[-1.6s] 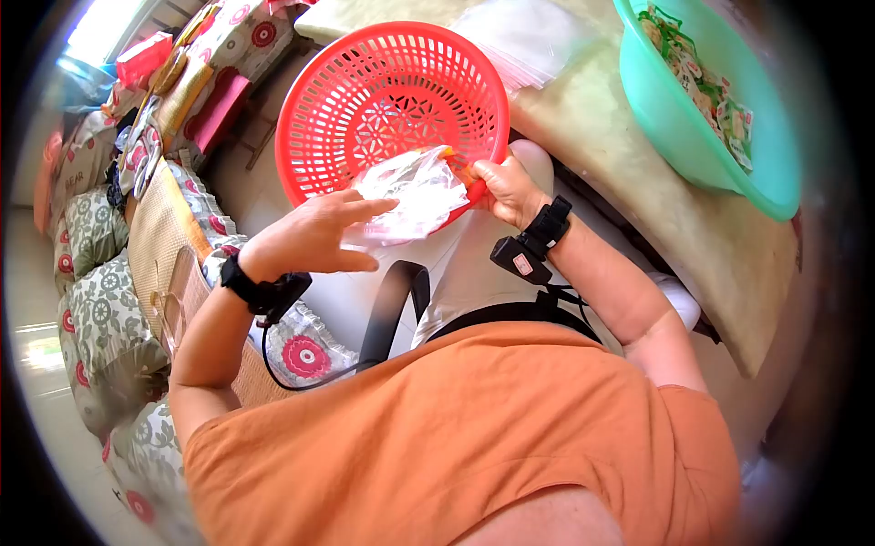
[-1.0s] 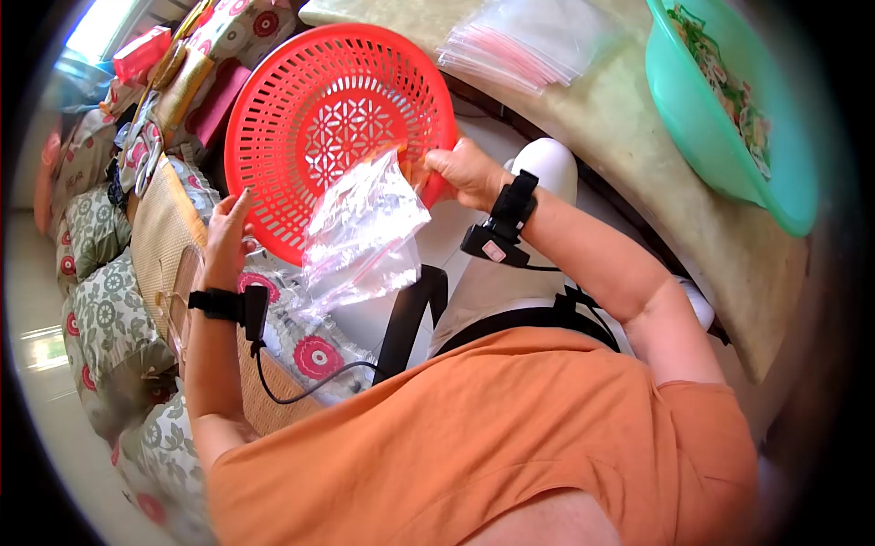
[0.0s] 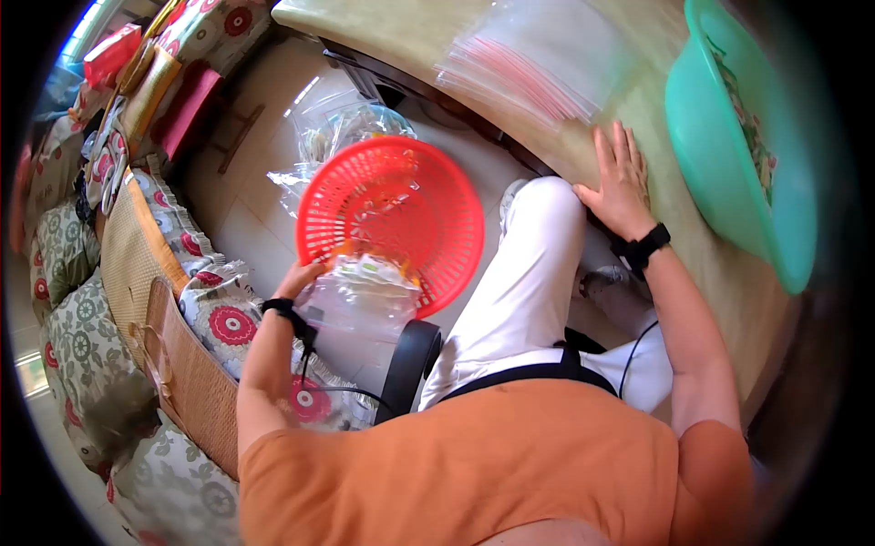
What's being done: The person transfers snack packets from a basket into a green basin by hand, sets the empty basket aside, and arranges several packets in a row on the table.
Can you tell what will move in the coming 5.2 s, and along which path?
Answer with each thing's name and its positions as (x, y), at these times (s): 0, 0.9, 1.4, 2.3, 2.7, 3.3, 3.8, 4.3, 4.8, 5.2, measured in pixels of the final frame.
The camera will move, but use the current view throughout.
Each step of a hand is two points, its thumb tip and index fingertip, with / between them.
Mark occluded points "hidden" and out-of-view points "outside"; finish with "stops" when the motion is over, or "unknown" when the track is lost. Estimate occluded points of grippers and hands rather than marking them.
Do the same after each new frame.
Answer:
red plastic basket: (391, 225) (452, 215) (458, 196) (432, 219) stops
clear zip bag of orange and silver snack packets: (366, 289) (429, 266) (429, 248) (432, 250) (432, 250) (432, 250) (432, 250) hidden hidden hidden
clear zip bag of orange snack packets: hidden (466, 211) (469, 204) (456, 189) (434, 184) (438, 189) hidden hidden hidden hidden
green plastic basin: (738, 139) (738, 139) (738, 139) (738, 139) (738, 139) (738, 139) (738, 139) (763, 150) stops
left hand: (322, 264)/(325, 256) (398, 233)/(397, 231) (414, 199)/(410, 200) (433, 177)/(432, 180) (402, 177)/(396, 177) (387, 185)/(378, 180) (604, 119)/(593, 110) (767, 240)/(794, 218) (757, 229)/(775, 211) (704, 220)/(723, 166)
right hand: (582, 181)/(599, 125) (577, 184)/(587, 126) (579, 184)/(589, 125) (578, 184)/(589, 124) (580, 179)/(591, 123) (579, 178)/(599, 120) (606, 204)/(626, 145) (801, 304)/(787, 288) (763, 281)/(795, 271) (762, 269)/(785, 256)

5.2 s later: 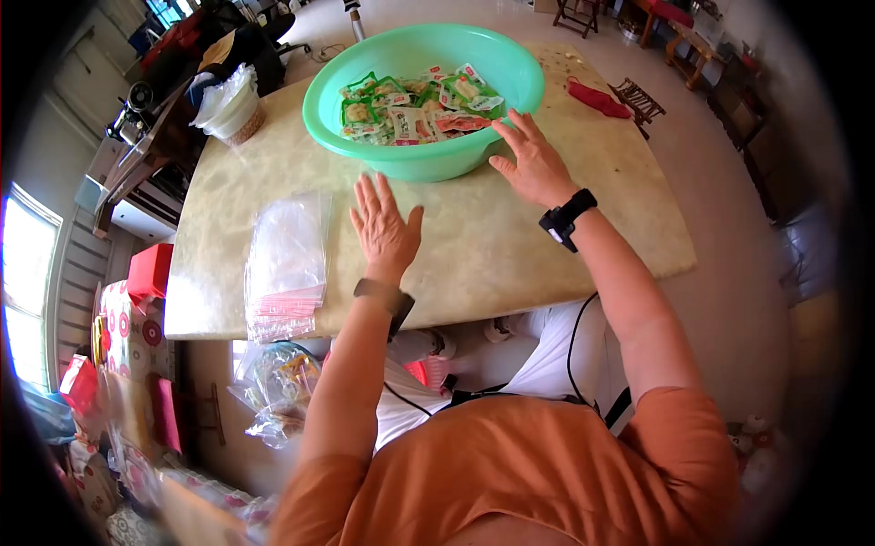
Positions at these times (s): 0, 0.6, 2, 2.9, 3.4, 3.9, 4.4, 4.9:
pink and silver snack packet: hidden hidden (397, 167) (403, 230) stops
pink and silver snack packet: hidden hidden hidden hidden (452, 137) (431, 121) (496, 218) (458, 233)
left hand: (419, 205)/(379, 170) (409, 273)/(384, 248) (408, 271)/(382, 248) unknown
right hand: (494, 156)/(498, 120) (400, 111)/(408, 97) (397, 158)/(376, 153) (382, 55)/(378, 54) (437, 128)/(416, 111) (409, 99)/(410, 87) (467, 176)/(468, 164) (407, 169)/(400, 164)

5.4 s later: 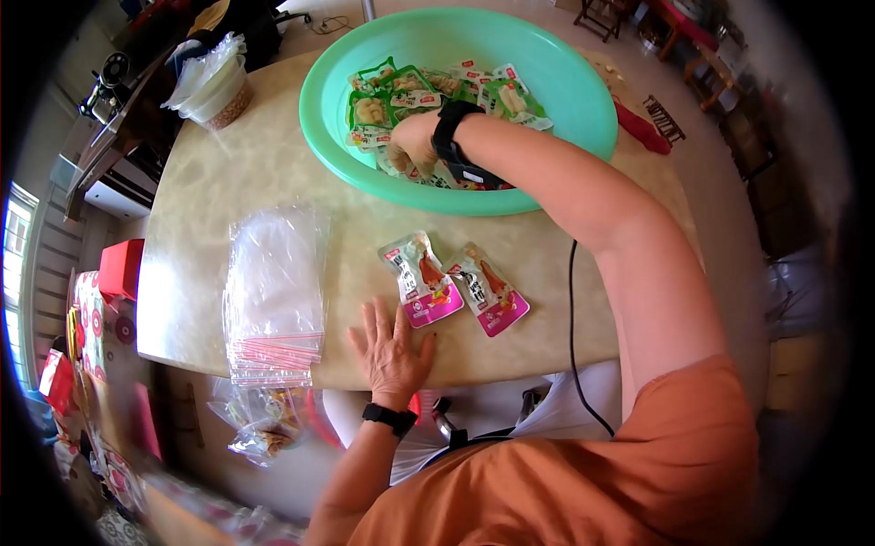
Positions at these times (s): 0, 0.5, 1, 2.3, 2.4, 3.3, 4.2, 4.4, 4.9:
green plastic basin: (458, 112) (458, 112) (458, 112) (458, 112) (458, 112) (454, 113) (452, 88) stops
pink and silver snack packet: (421, 278) (421, 278) (421, 278) (423, 277) (423, 272) (391, 274) stops
pink and silver snack packet: (488, 289) (488, 289) (488, 289) (472, 285) (470, 283) (445, 277) stops
pink and silver snack packet: (417, 167) (421, 135) (577, 216) (514, 267) (512, 266) (494, 277) stops
left hand: (426, 335)/(399, 301) (428, 335)/(400, 299) (425, 334)/(397, 304) (460, 319)/(455, 281) (475, 328)/(472, 283) (438, 335)/(430, 282) (301, 326)/(298, 317) (312, 331)/(301, 314) (308, 322)/(299, 307)
right hand: (433, 173)/(404, 164) (404, 91)/(407, 93) (617, 168)/(615, 177) (501, 314)/(500, 276) (494, 318)/(492, 280) (527, 149)/(505, 149) unknown

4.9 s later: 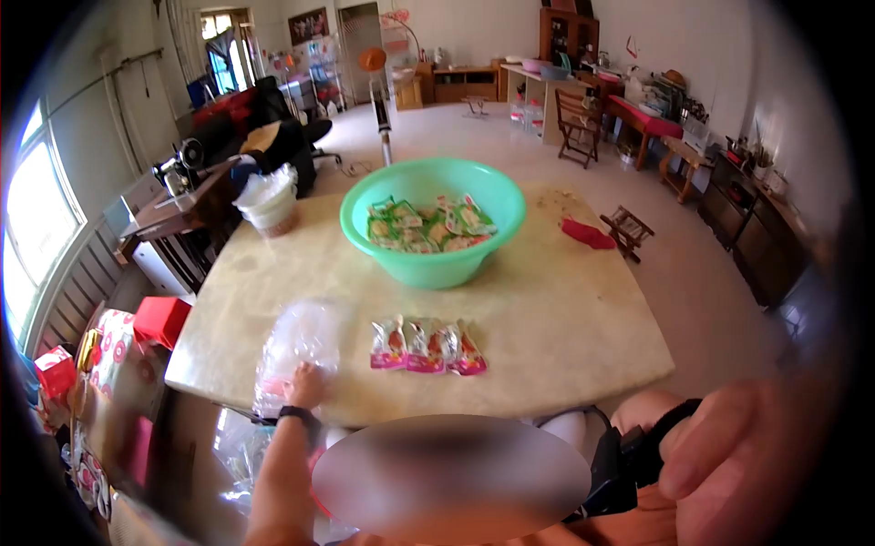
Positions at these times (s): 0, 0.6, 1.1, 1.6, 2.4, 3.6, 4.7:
left hand: (324, 381)/(318, 370) (318, 376)/(317, 370) (319, 373)/(318, 370) (316, 374)/(319, 370) (314, 372)/(314, 370) (298, 360)/(298, 363) (307, 340)/(305, 341)
right hand: (717, 506)/(720, 488) (744, 488)/(745, 470) (738, 484)/(736, 469) (744, 451)/(741, 439) (758, 439)/(754, 428) (737, 424)/(731, 414) (474, 394)/(473, 395)

